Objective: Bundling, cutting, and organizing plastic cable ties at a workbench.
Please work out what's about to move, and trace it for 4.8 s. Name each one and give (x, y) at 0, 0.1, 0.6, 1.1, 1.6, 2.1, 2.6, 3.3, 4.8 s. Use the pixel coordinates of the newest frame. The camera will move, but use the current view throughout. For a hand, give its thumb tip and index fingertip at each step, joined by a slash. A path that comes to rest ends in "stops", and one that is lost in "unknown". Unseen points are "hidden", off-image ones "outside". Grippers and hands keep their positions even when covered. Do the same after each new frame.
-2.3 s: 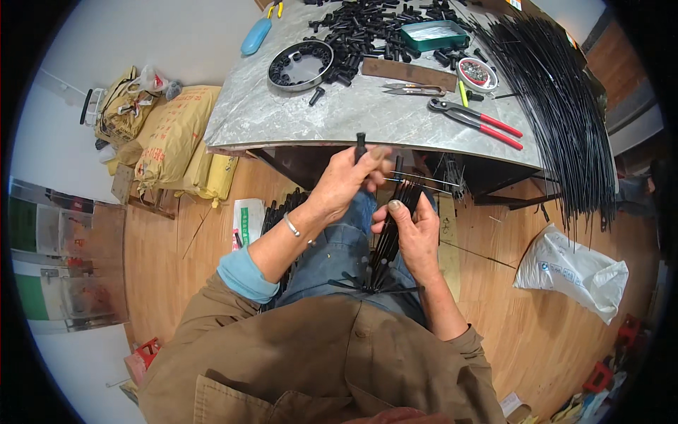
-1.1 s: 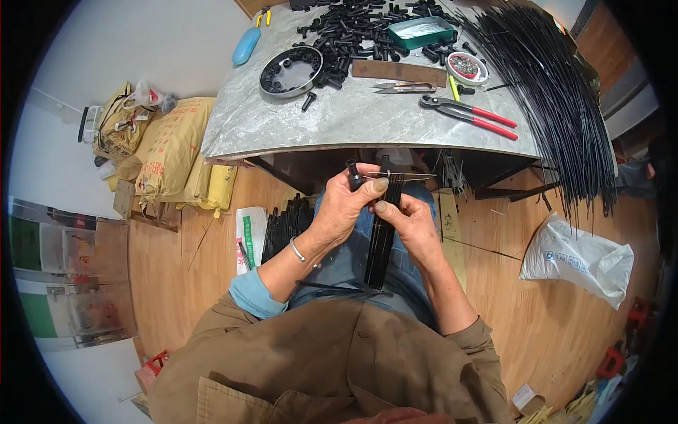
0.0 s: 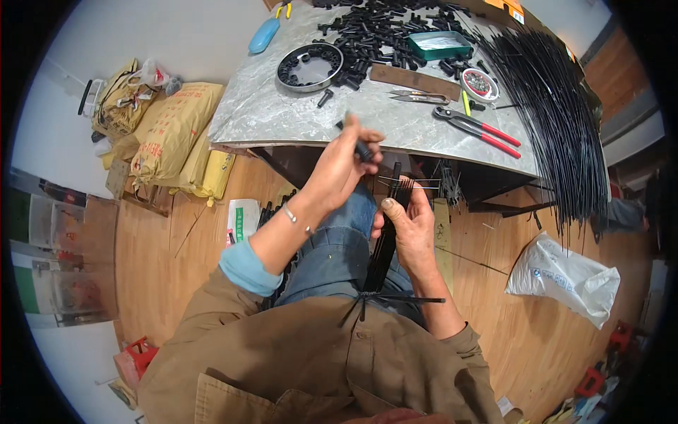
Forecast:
bundle of thin black ribs: (387, 235) (384, 233) (385, 238) (386, 238) (388, 241) (388, 245) (388, 242) (386, 240) (387, 249)
black plastic tubular runner: (358, 146) (383, 144) (400, 148) (401, 149) (402, 153) (401, 156) (400, 160) (399, 162) (414, 170)
left hand: (353, 119)/(381, 146) (379, 113)/(398, 149) (412, 145)/(411, 154) (415, 156)/(419, 148) (407, 152)/(418, 149) (401, 154)/(414, 155) (397, 158)/(406, 157) (394, 194)/(400, 176) (399, 204)/(411, 185)
right hand: (384, 199)/(391, 181) (383, 199)/(387, 182) (388, 199)/(389, 195) (389, 198)/(390, 195) (393, 199)/(394, 195) (393, 200)/(394, 196) (392, 198)/(391, 197) (391, 208)/(389, 211) (402, 215)/(386, 212)

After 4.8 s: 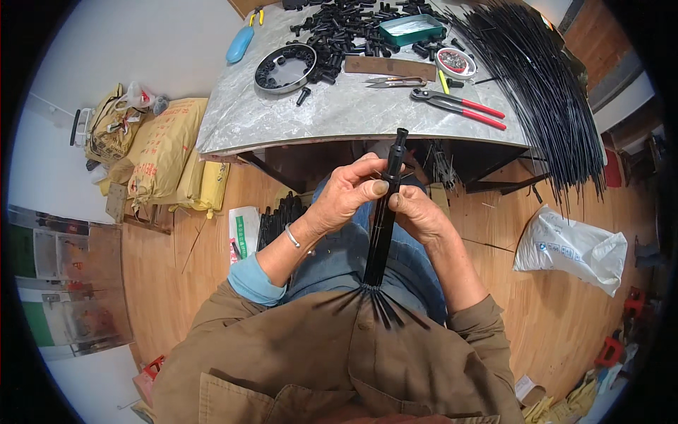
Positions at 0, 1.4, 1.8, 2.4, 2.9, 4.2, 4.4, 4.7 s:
bundle of thin black ribs: (379, 235) (374, 211) (376, 215) (373, 218) (376, 215) (372, 215) (376, 216) (379, 216)
black plastic tubular runner: (397, 154) (390, 125) (392, 130) (390, 138) (392, 136) (383, 127) (388, 128) (396, 130)
left hand: (384, 188)/(396, 168) (388, 155)/(382, 140) (388, 166)/(384, 147) (385, 170)/(385, 153) (388, 169)/(384, 150) (375, 142)/(392, 157) (381, 146)/(395, 160) (390, 147)/(405, 161)
right hand: (390, 199)/(376, 199) (382, 165)/(392, 152) (382, 175)/(394, 186) (377, 181)/(387, 191) (386, 176)/(388, 190) (389, 170)/(400, 145) (400, 167)/(400, 162) (421, 169)/(418, 177)

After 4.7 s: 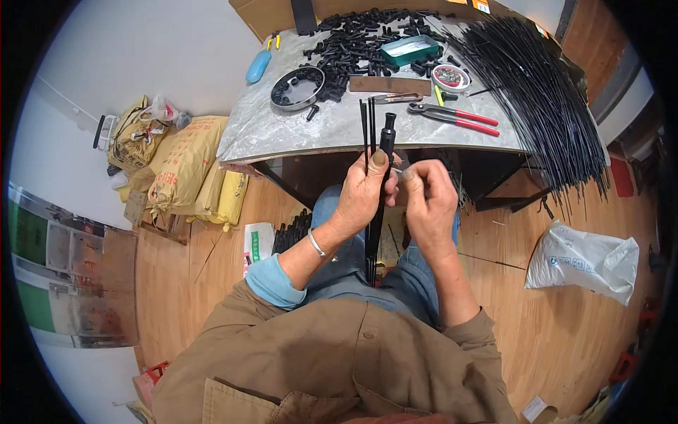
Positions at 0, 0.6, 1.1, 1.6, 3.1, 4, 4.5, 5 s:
bundle of thin black ribs: (374, 214) (377, 205) (362, 205) (368, 208) (361, 216) (366, 217) (367, 217) (364, 212)
black plastic tubular runner: (388, 137) (393, 141) (373, 129) (382, 131) (381, 139) (392, 143) (390, 141) (380, 134)
red-handled end-cutting pliers: (451, 117) (450, 115) (461, 110) (433, 183) (426, 206) (415, 234) (431, 205) (449, 191)
left hand: (380, 150)/(398, 166) (388, 164)/(403, 167) (371, 147)/(384, 166) (379, 149)/(389, 166) (370, 155)/(390, 177) (376, 157)/(400, 184) (380, 155)/(400, 179) (373, 151)/(392, 173)
right hand: (411, 170)/(409, 178) (463, 121)/(470, 119) (463, 126)/(474, 130) (447, 199)/(450, 184) (447, 228)/(442, 208) (415, 242)/(421, 266) (439, 226)/(455, 227) (471, 212)/(478, 188)

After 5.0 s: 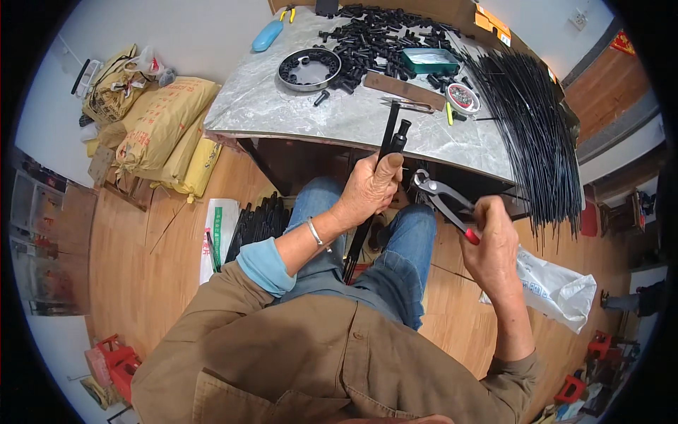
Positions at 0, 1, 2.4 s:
black plastic tubular runner: (399, 140) (399, 145) (402, 154)
red-handled end-cutting pliers: (457, 210) (431, 232) (426, 242)
left hand: (394, 157)/(399, 180) (409, 164)/(397, 183) (399, 169)/(406, 181)
right hand: (467, 230)/(480, 211) (431, 262)/(428, 251) (439, 256)/(434, 265)

